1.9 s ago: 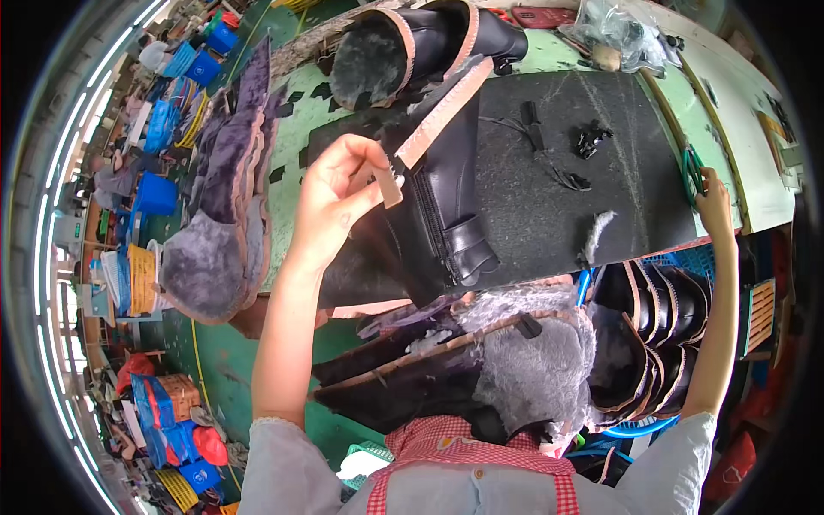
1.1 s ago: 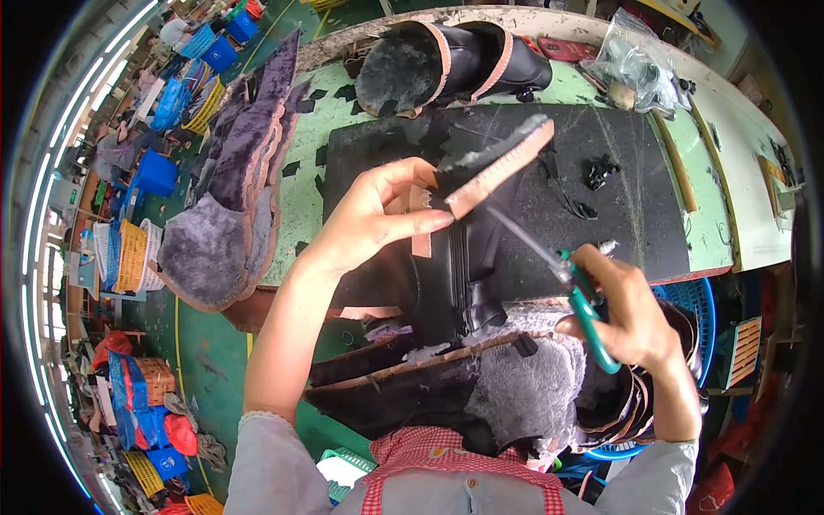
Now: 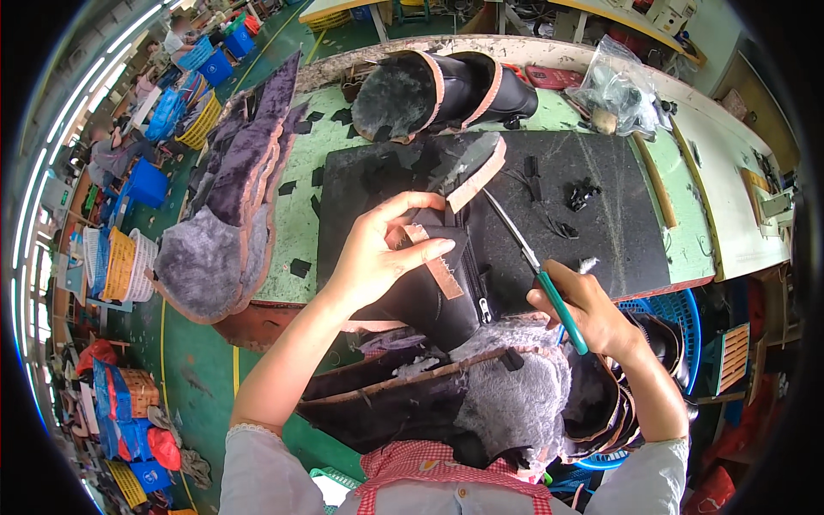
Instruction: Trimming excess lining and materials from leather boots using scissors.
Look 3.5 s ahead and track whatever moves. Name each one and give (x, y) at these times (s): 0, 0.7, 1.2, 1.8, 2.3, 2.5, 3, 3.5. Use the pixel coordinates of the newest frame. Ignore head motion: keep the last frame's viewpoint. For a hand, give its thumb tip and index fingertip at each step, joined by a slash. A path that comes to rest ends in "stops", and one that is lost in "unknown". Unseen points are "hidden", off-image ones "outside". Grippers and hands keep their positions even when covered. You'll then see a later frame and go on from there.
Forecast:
green-handled scissors: (537, 268) (537, 273) (537, 261) (544, 230) (541, 250) (539, 260) (571, 276) (664, 212)
black leather fur-lined boot upper: (444, 260) (447, 255) (451, 253) (451, 249) (445, 252) (427, 280) (415, 299) (382, 211)
left hand: (442, 249)/(443, 209) (451, 240)/(448, 190) (458, 236)/(458, 179) (455, 241)/(458, 201) (451, 245)/(459, 217) (448, 256)/(455, 214) (436, 267)/(444, 206) (374, 277)/(336, 280)
right hand: (527, 300)/(548, 296) (528, 307)/(549, 300) (527, 296)/(548, 289) (539, 250)/(546, 275) (536, 286)/(553, 271) (539, 309)/(556, 251) (556, 323)/(584, 299) (666, 236)/(678, 224)

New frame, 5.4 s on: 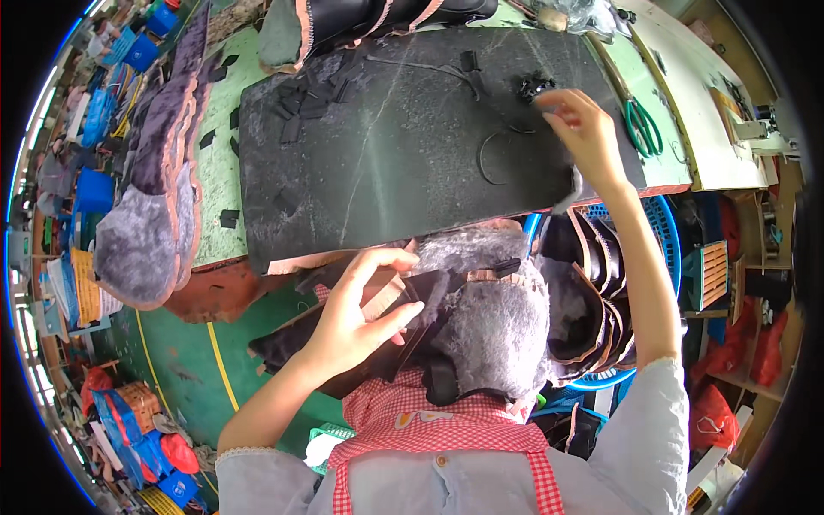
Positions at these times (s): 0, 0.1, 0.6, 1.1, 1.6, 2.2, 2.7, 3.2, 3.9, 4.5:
black leather fur-lined boot upper: (444, 328) (444, 322) (436, 325) (434, 330) (431, 327) (439, 331) (445, 328) (470, 338) (477, 345) (478, 347)
small black zipper slider: hidden (533, 103) (541, 116) (470, 285) (490, 278) (485, 284) hidden hidden hidden hidden
left hand: (411, 310)/(408, 278) (412, 307)/(412, 280) (418, 289)/(411, 287) (451, 283)/(444, 282) (454, 284)/(447, 281) (472, 295)/(466, 287) (457, 276)/(450, 276) (460, 269)/(453, 272) (460, 275)/(452, 276) (458, 277)/(450, 278)
right hand: (543, 125)/(535, 112) (538, 112)/(532, 96) (548, 124)/(545, 119) (477, 295)/(477, 259) (503, 286)/(500, 272) (503, 284)/(490, 236) (520, 327)/(528, 307) (521, 402)/(530, 383) (520, 390)/(526, 381) (514, 391)/(520, 381)

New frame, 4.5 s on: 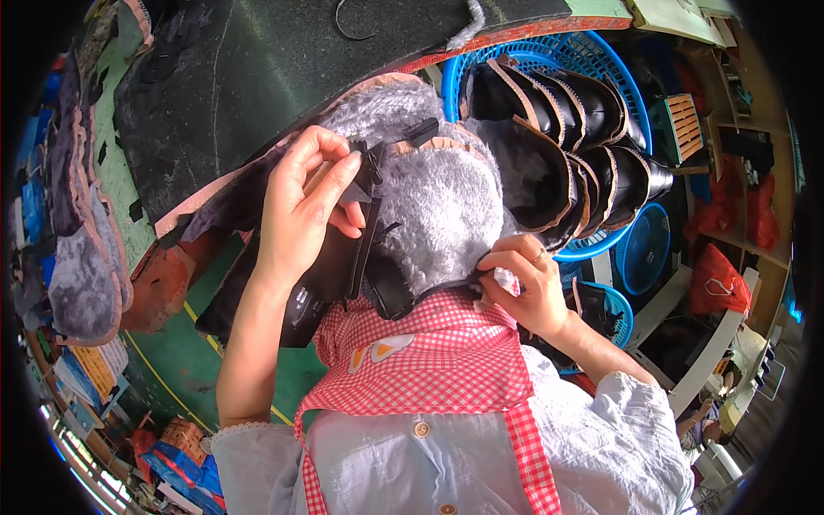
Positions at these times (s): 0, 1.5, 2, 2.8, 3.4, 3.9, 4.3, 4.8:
black leather fur-lined boot upper: (386, 229) (346, 245) (347, 247) (350, 249) (350, 253) (342, 258) (353, 259) (189, 37)
left hand: (354, 157)/(347, 162) (329, 201)/(337, 195) (333, 212)/(342, 200) (340, 216)/(350, 203) (352, 208)/(357, 217) (352, 194)/(349, 206) (359, 226)/(359, 216) (196, 18)/(191, 28)
right hand: (489, 281)/(491, 266) (382, 222)/(374, 176) (384, 227)/(371, 184) (382, 210)/(393, 182) (392, 242)/(376, 196) (406, 262)/(373, 247) (406, 250)/(386, 232) (321, 47)/outside

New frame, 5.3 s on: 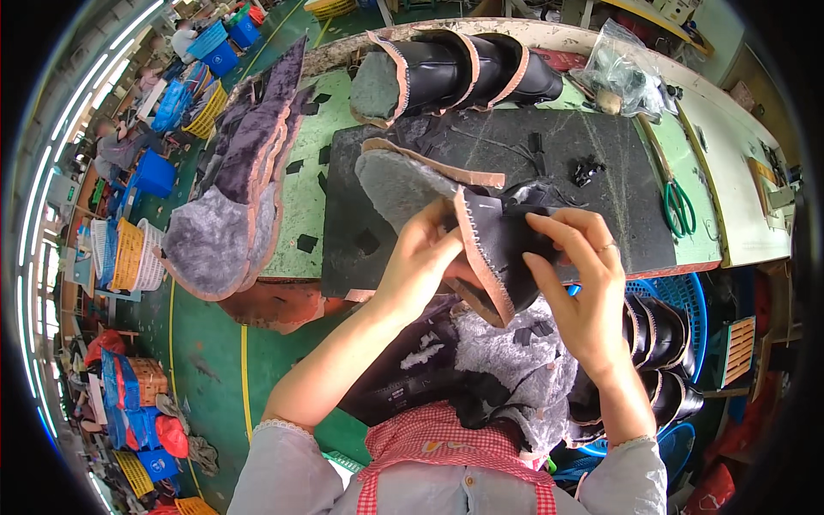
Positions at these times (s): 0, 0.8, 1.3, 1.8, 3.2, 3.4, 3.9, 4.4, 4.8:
black leather fur-lined boot upper: (476, 232) (452, 290) (414, 296) (417, 293) (439, 212) (444, 206) (452, 216) (442, 211) (428, 214)
left hand: (463, 220)/(478, 208) (460, 364)/(477, 343) (449, 338)/(474, 295) (447, 328)/(450, 257) (430, 226)/(413, 127) (428, 225)/(400, 141) (429, 229)/(426, 206) (429, 219)/(424, 177) (411, 221)/(403, 182)
right hand: (532, 263)/(539, 227) (546, 241)/(552, 235) (502, 303)/(524, 269) (513, 286)/(522, 274) (547, 265)/(529, 230) (655, 206)/(646, 179) (502, 311)/(478, 280) (472, 275)/(467, 269) (462, 277)/(451, 274)

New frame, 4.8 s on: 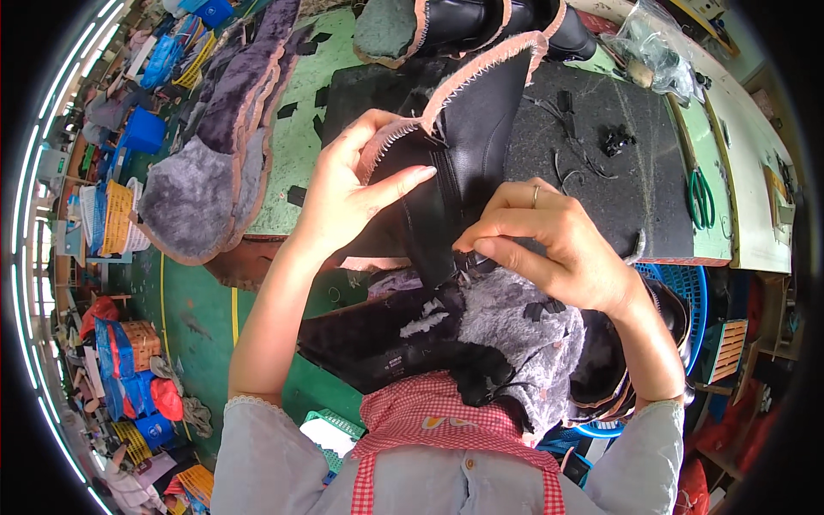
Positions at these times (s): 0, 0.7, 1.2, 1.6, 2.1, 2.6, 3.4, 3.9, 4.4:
black leather fur-lined boot upper: (451, 167) (438, 154) (439, 162) (437, 167) (465, 220) (488, 393) (489, 395) (480, 395) (479, 398)
left hand: (427, 174)/(420, 127) (415, 251)/(459, 289) (449, 233)/(465, 283) (422, 242)/(432, 299) (391, 254)/(372, 210) (486, 382)/(503, 338) (507, 371)/(505, 365) (512, 349)/(498, 355) (513, 358)/(501, 365)
right hand: (488, 248)/(475, 242) (470, 236)/(471, 222) (493, 179)/(504, 169) (489, 157)/(492, 141) (509, 206)/(521, 182) (520, 405)/(512, 392) (513, 402)/(520, 388) (507, 389)/(512, 376) (502, 387)/(510, 377)

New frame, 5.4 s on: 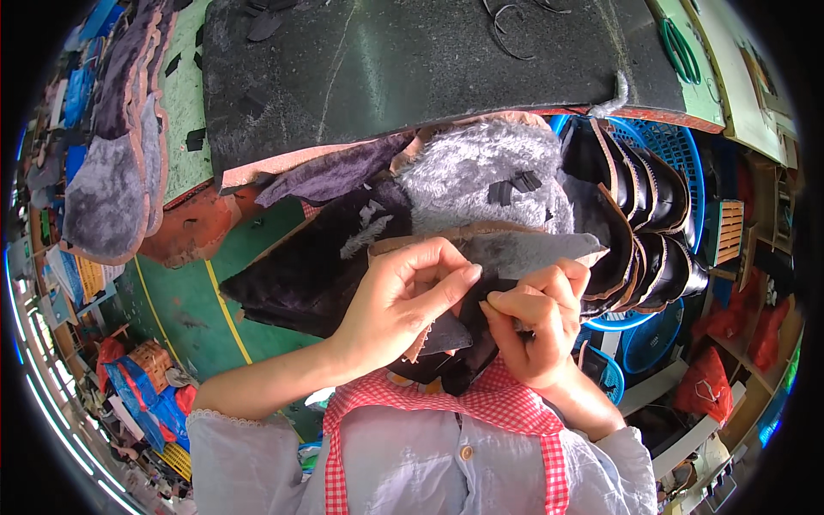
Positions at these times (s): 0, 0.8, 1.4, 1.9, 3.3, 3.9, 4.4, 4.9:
black leather fur-lined boot upper: (463, 315) (462, 314) (459, 316) (459, 320) (289, 42) (288, 96) (290, 103) outside
left hand: (473, 275)/(468, 289) (471, 276)/(462, 284) (468, 281)/(459, 291) (464, 292)/(467, 290) (367, 85)/(406, 52) (385, 144)/(420, 88) (278, 172)/(364, 102) (357, 60)/outside
right hand: (479, 314)/(491, 298) (478, 306)/(488, 293) (478, 317)/(482, 300) (477, 317)/(480, 304) (431, 62)/(437, 10) (392, 72)/(398, 52) (415, 42)/outside outside/(543, 11)

